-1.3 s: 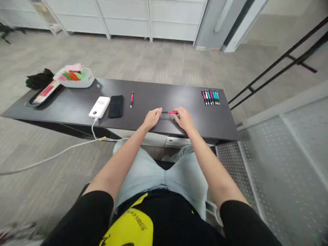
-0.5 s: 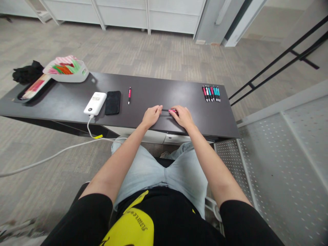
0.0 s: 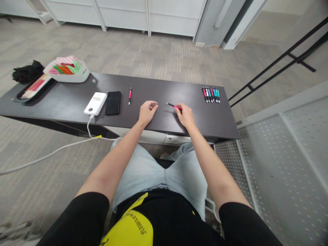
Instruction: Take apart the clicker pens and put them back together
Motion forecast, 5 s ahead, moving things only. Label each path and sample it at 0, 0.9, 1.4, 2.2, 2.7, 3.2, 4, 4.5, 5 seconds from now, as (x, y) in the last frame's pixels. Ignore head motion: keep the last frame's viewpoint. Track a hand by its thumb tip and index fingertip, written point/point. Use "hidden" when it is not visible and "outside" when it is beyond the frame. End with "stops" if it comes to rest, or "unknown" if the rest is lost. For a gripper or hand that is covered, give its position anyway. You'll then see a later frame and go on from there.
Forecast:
pink pen barrel: (177, 107) (177, 108) (169, 112) (161, 113) (160, 112) (172, 115) (174, 115) (173, 115) (176, 113)
black pen grip section: (171, 105) (170, 106) (165, 104) (156, 108) (154, 107) (166, 114) (167, 114) (166, 113) (165, 112)
left hand: (156, 106)/(159, 105) (157, 106)/(155, 100) (156, 104)/(160, 102) (157, 107)/(163, 105) (158, 104)/(157, 110) (170, 113)/(165, 116) (164, 111)/(162, 117) (165, 111)/(162, 117) (162, 108)/(160, 115)
right hand: (175, 108)/(174, 109) (174, 109)/(173, 110) (166, 107)/(169, 114) (157, 110)/(160, 118) (157, 113)/(158, 117) (169, 116)/(168, 118) (170, 115)/(168, 115) (170, 115)/(167, 117) (171, 115)/(169, 114)

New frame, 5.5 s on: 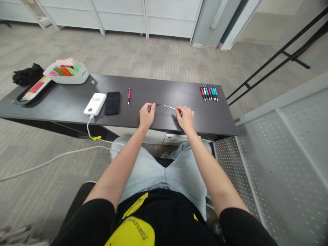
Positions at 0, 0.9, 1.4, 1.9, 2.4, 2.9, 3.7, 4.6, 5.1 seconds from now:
left hand: (154, 104)/(156, 112) (160, 109)/(156, 112) (160, 110)/(157, 112) (162, 111)/(164, 112) (158, 109)/(161, 109) (159, 107)/(162, 106) (160, 109)/(160, 106) (159, 114)/(162, 112) (162, 112)/(165, 108)
right hand: (175, 110)/(172, 111) (177, 109)/(174, 112) (175, 110)/(172, 112) (172, 111)/(170, 114) (176, 109)/(174, 111) (177, 109)/(174, 111) (177, 109)/(173, 111) (181, 107)/(178, 104) (177, 108)/(173, 103)

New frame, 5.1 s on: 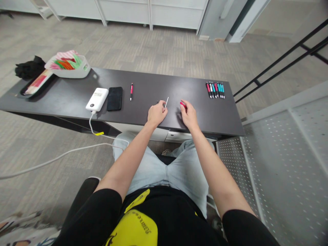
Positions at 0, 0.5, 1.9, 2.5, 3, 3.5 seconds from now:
pink pen barrel: (183, 105) (184, 104) (172, 100) (176, 100) (173, 104) (172, 104)
left hand: (165, 109)/(168, 105) (166, 109)/(166, 105) (149, 104)/(151, 105) (149, 104)/(151, 105) (151, 99)/(152, 104) (151, 100)/(152, 105)
right hand: (181, 105)/(177, 100) (183, 106)/(179, 101) (172, 101)/(171, 101) (176, 101)/(174, 101) (175, 104)/(172, 106) (178, 104)/(172, 106)

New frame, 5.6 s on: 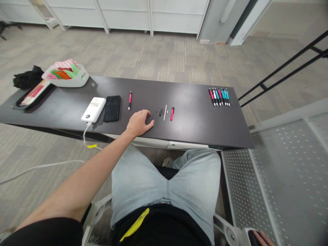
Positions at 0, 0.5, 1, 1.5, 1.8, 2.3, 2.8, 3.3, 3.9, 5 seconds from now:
pink pen barrel: (172, 114) (172, 114) (172, 114) (172, 114) (174, 114) (196, 109) (195, 111) (189, 116) (194, 110) (179, 112)
left hand: (151, 120)/(151, 118) (152, 117)/(152, 115) (155, 114)/(160, 109) (154, 113)/(157, 108) (154, 113)/(156, 107) (154, 113)/(158, 109) (166, 111)/(168, 114) (152, 112)/(154, 115) (153, 111)/(152, 113) (163, 113)/(163, 113)

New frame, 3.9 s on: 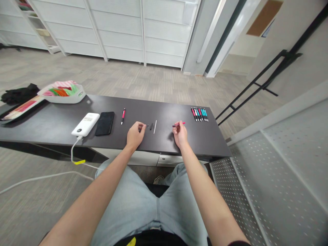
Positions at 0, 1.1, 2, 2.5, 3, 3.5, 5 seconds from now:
pink pen barrel: (179, 124) (168, 126) (160, 130) (172, 124) (171, 124) (172, 124) (163, 130)
left hand: (144, 125)/(144, 128) (153, 127)/(153, 128) (157, 130)/(155, 128) (154, 135)/(153, 135) (153, 133)/(154, 133) (148, 132)/(149, 135) (144, 129)/(145, 130)
right hand: (180, 114)/(176, 125) (163, 125)/(164, 128) (154, 131)/(155, 133) (169, 122)/(167, 124) (165, 123)/(163, 124) (167, 123)/(165, 122) (160, 131)/(156, 130)

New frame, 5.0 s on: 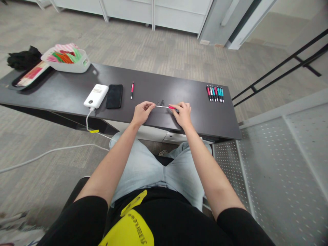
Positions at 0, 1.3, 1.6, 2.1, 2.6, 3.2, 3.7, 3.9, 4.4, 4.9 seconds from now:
white ink refill: (162, 107) (164, 104) (165, 105) (177, 96) (177, 96) (177, 96) (176, 96) (176, 96) (170, 98) (163, 104)
left hand: (154, 105)/(155, 107) (165, 106)/(165, 109) (167, 106)/(166, 109) (162, 107)/(163, 102) (162, 107)/(164, 104) (162, 106)/(163, 105) (161, 106)/(161, 105) (161, 107)/(160, 106) (154, 96)/(153, 97) (156, 97)/(153, 99)
right hand: (170, 109)/(166, 107) (167, 108)/(166, 112) (166, 110)/(167, 112) (173, 105)/(174, 105) (173, 105)/(174, 105) (172, 105)/(174, 105) (172, 105)/(173, 105) (172, 105)/(174, 106) (170, 106)/(170, 108) (167, 110)/(167, 111)

